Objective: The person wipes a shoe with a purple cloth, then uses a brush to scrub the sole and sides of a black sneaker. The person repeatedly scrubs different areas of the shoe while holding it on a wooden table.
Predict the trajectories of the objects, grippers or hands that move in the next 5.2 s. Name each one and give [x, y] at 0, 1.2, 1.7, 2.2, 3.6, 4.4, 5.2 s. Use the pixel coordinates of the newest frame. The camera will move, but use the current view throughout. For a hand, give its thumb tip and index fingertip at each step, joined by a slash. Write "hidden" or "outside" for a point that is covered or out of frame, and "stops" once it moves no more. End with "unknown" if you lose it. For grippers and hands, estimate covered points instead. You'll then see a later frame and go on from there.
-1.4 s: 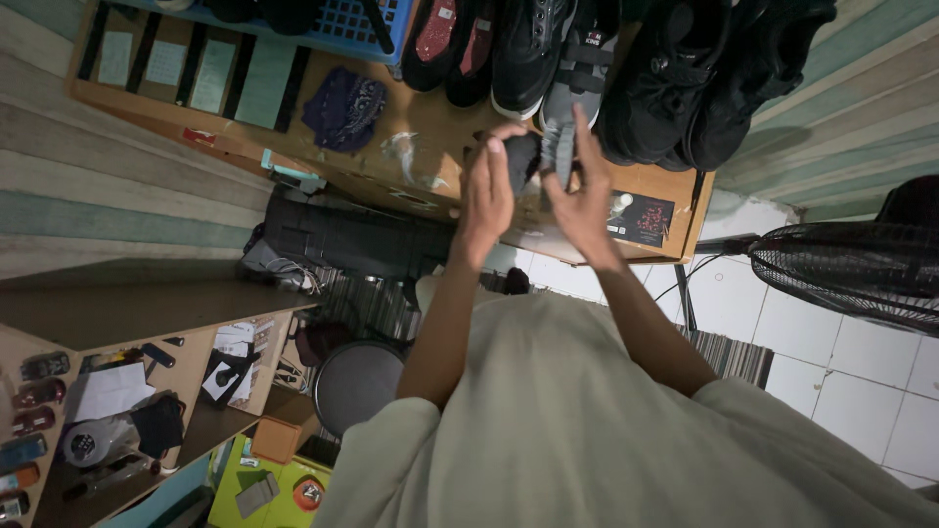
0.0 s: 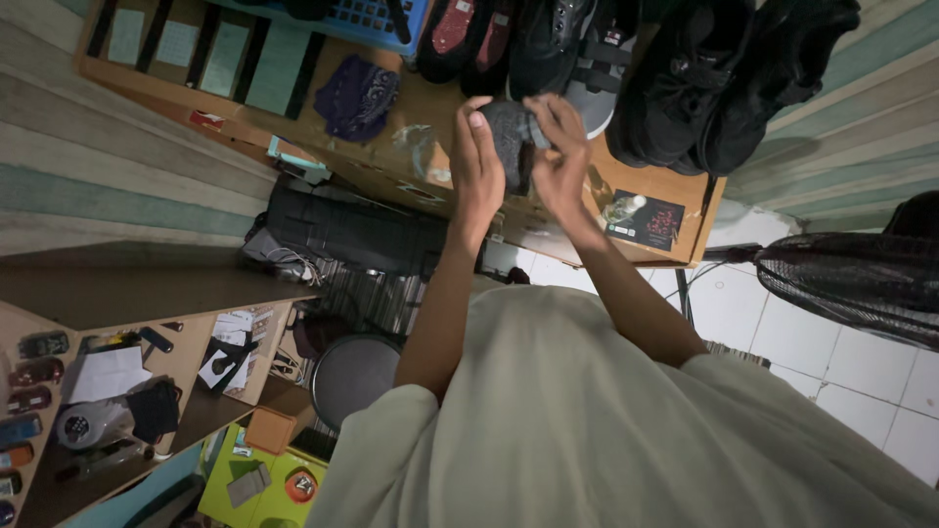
black sneaker: [506, 141] [522, 130] [513, 127] [524, 127] [499, 149] [505, 145] [504, 138]
gray scrub brush: [537, 132] [548, 151] [538, 141] [553, 125] [537, 147] [533, 151] [513, 139]
left hand: [475, 114]/[487, 100] [500, 120]/[505, 102] [494, 117]/[497, 98] [500, 115]/[513, 98] [485, 148]/[473, 115] [496, 128]/[495, 102] [490, 130]/[488, 108]
right hand: [542, 148]/[531, 102] [549, 181]/[533, 133] [544, 176]/[528, 125] [556, 153]/[542, 104] [532, 144]/[536, 100] [531, 154]/[535, 113] [511, 148]/[518, 107]

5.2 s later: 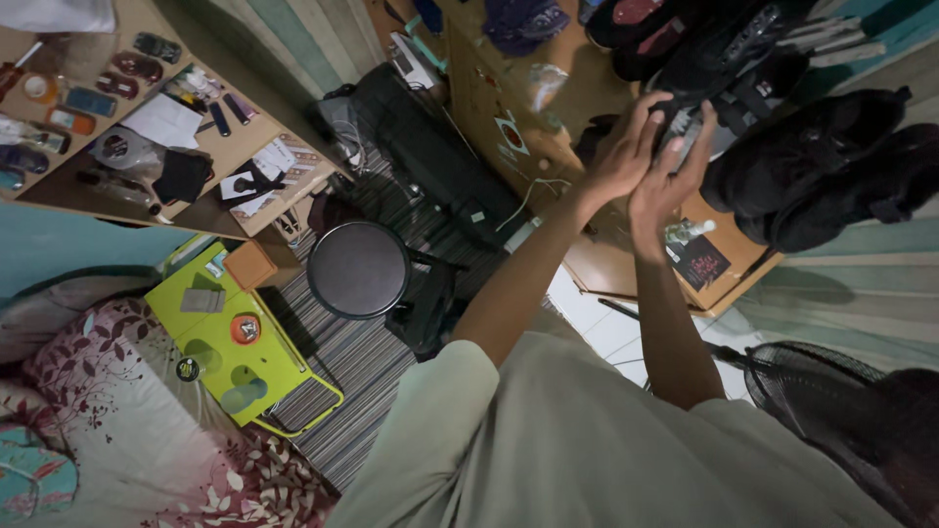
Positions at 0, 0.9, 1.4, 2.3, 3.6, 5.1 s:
black sneaker: [660, 135] [663, 121] [672, 169] [671, 160] [646, 153] [644, 120]
gray scrub brush: [684, 136] [686, 148] [714, 154] [682, 179] [654, 185] [661, 150]
left hand: [655, 121]/[664, 101] [690, 105]/[689, 88] [699, 114]/[715, 119] [674, 127]/[698, 138] [669, 138]/[682, 142] [664, 95]/[672, 97]
right hand: [680, 143]/[705, 112] [675, 158]/[710, 129] [709, 167]/[720, 137] [675, 188]/[715, 175] [636, 193]/[682, 190] [659, 145]/[707, 130]

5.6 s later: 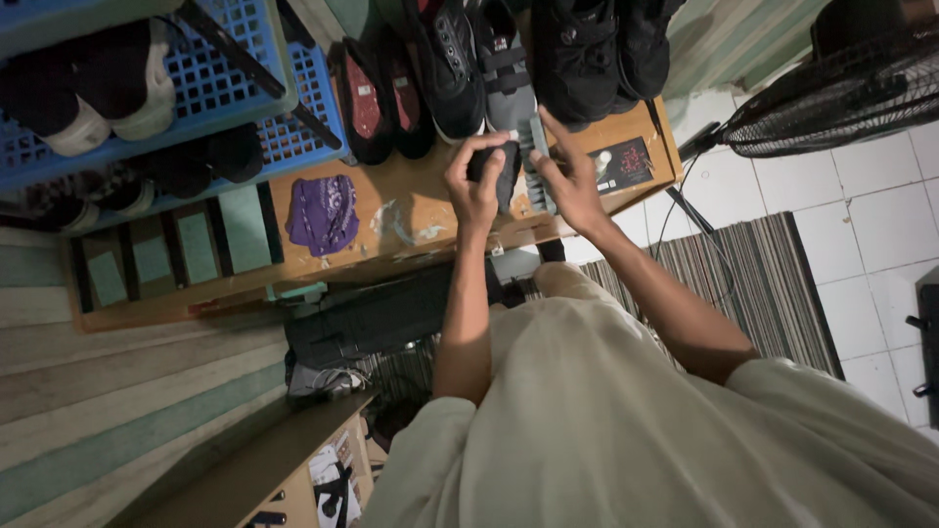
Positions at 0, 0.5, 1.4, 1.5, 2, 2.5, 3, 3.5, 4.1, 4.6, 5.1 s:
black sneaker: [497, 172] [482, 171] [474, 165] [474, 166] [484, 169] [507, 177] [502, 171] [511, 170] [496, 166] [492, 158] [499, 155]
gray scrub brush: [537, 158] [517, 159] [504, 160] [502, 170] [516, 153] [540, 162] [536, 198] [543, 194] [537, 174] [538, 178] [537, 185]
left hand: [497, 153]/[501, 142] [463, 153]/[470, 139] [453, 146]/[461, 135] [453, 147]/[461, 135] [467, 150]/[474, 138] [500, 153]/[506, 143] [490, 145]/[497, 134] [495, 140]/[505, 132] [466, 137]/[494, 128] [454, 136]/[478, 128] [463, 130]/[488, 121]
right hand: [535, 158]/[545, 110] [515, 158]/[523, 111] [499, 192]/[519, 126] [496, 203]/[512, 136] [510, 189]/[525, 115] [534, 198]/[559, 132] [528, 231]/[539, 171] [544, 223]/[540, 161] [536, 205]/[533, 149] [534, 210]/[528, 152] [540, 214]/[527, 149]

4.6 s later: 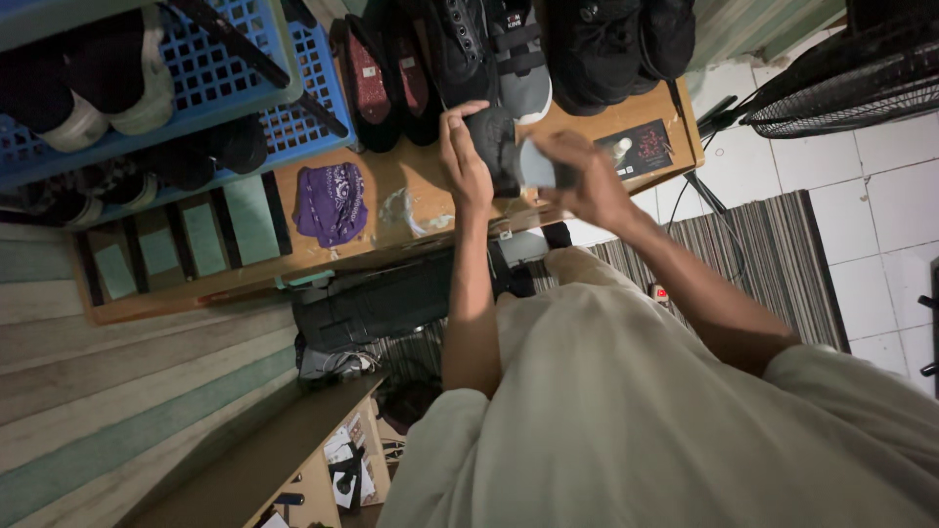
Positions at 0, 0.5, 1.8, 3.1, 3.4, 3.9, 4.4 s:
gray scrub brush: [541, 164] [540, 172] [528, 142] [515, 128] [523, 175] [522, 159] [516, 162]
left hand: [452, 121]/[477, 112] [462, 114]/[489, 105] [455, 98]/[484, 88] [446, 110]/[469, 97] [440, 114]/[463, 99] [435, 114]/[460, 101] [429, 118]/[453, 101]
right hand: [537, 198]/[530, 137] [544, 203]/[529, 134] [533, 162]/[530, 110] [515, 155]/[523, 89] [517, 198]/[529, 128] [516, 161]/[521, 125] [508, 167]/[518, 126]

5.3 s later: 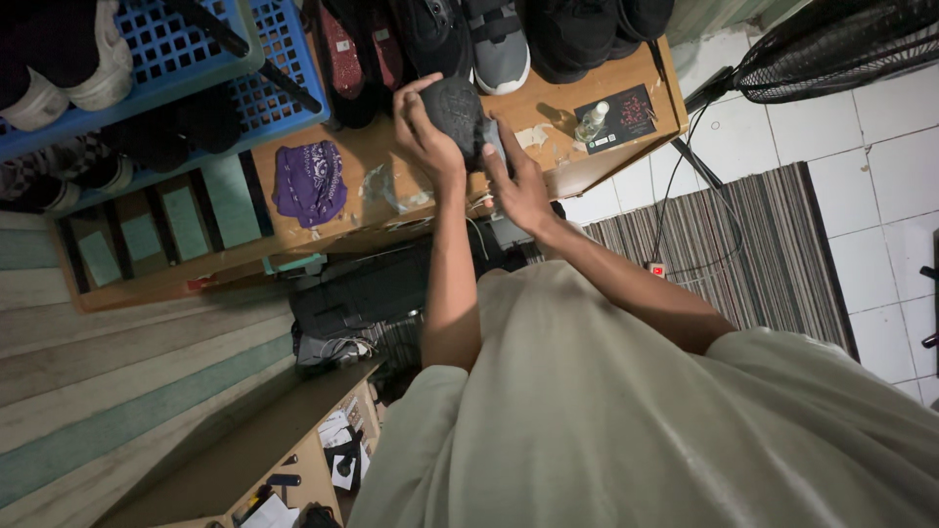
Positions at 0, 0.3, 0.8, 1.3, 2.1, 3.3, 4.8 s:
black sneaker: [455, 117] [455, 117] [446, 113] [454, 120] [461, 120] [467, 124] [482, 138]
gray scrub brush: [493, 144] [499, 151] [474, 117] [486, 91] [491, 96] [488, 100] [498, 105]
left hand: [409, 99]/[430, 82] [405, 94]/[427, 78] [408, 93]/[431, 79] [419, 105]/[435, 89] [421, 102]/[438, 87] [437, 97]/[450, 88] [461, 110]/[471, 102]
right hand: [489, 150]/[500, 115] [495, 152]/[505, 118] [474, 128]/[485, 83] [483, 94]/[497, 54] [489, 123]/[494, 61] [505, 132]/[484, 67] [516, 139]/[497, 73]

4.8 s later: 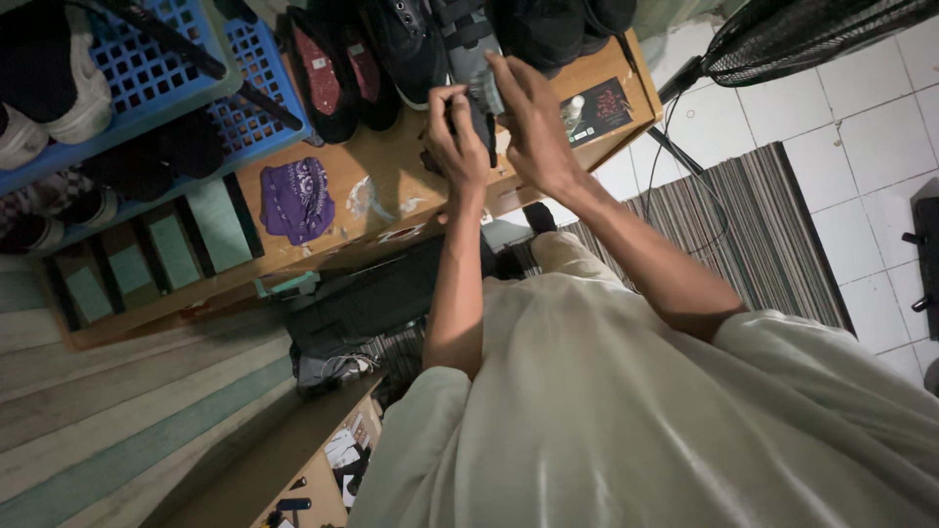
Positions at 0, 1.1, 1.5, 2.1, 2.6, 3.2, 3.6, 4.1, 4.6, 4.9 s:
black sneaker: [478, 126] [472, 114] [470, 110] [474, 106] [470, 110] [469, 115] [470, 113] [480, 118] [473, 112] [482, 116]
gray scrub brush: [491, 91] [500, 130] [503, 94] [506, 87] [501, 140] [499, 163] [502, 133] [508, 94] [498, 108] [506, 95]
left hand: [455, 100]/[464, 91] [452, 81]/[458, 78] [464, 77]/[468, 77] [466, 75]/[469, 73] [442, 83]/[451, 80] [432, 86]/[442, 78] [441, 77]/[449, 73] [453, 76]/[460, 71] [450, 80]/[458, 75] [465, 83]/[470, 77]
right hand: [512, 124]/[489, 58] [495, 160]/[505, 95] [493, 106]/[509, 47] [502, 68]/[506, 33] [499, 163]/[512, 102] [496, 174]/[507, 114] [498, 133]/[510, 74] [499, 96]/[519, 37] [498, 119]/[511, 58] [504, 97]/[516, 40]

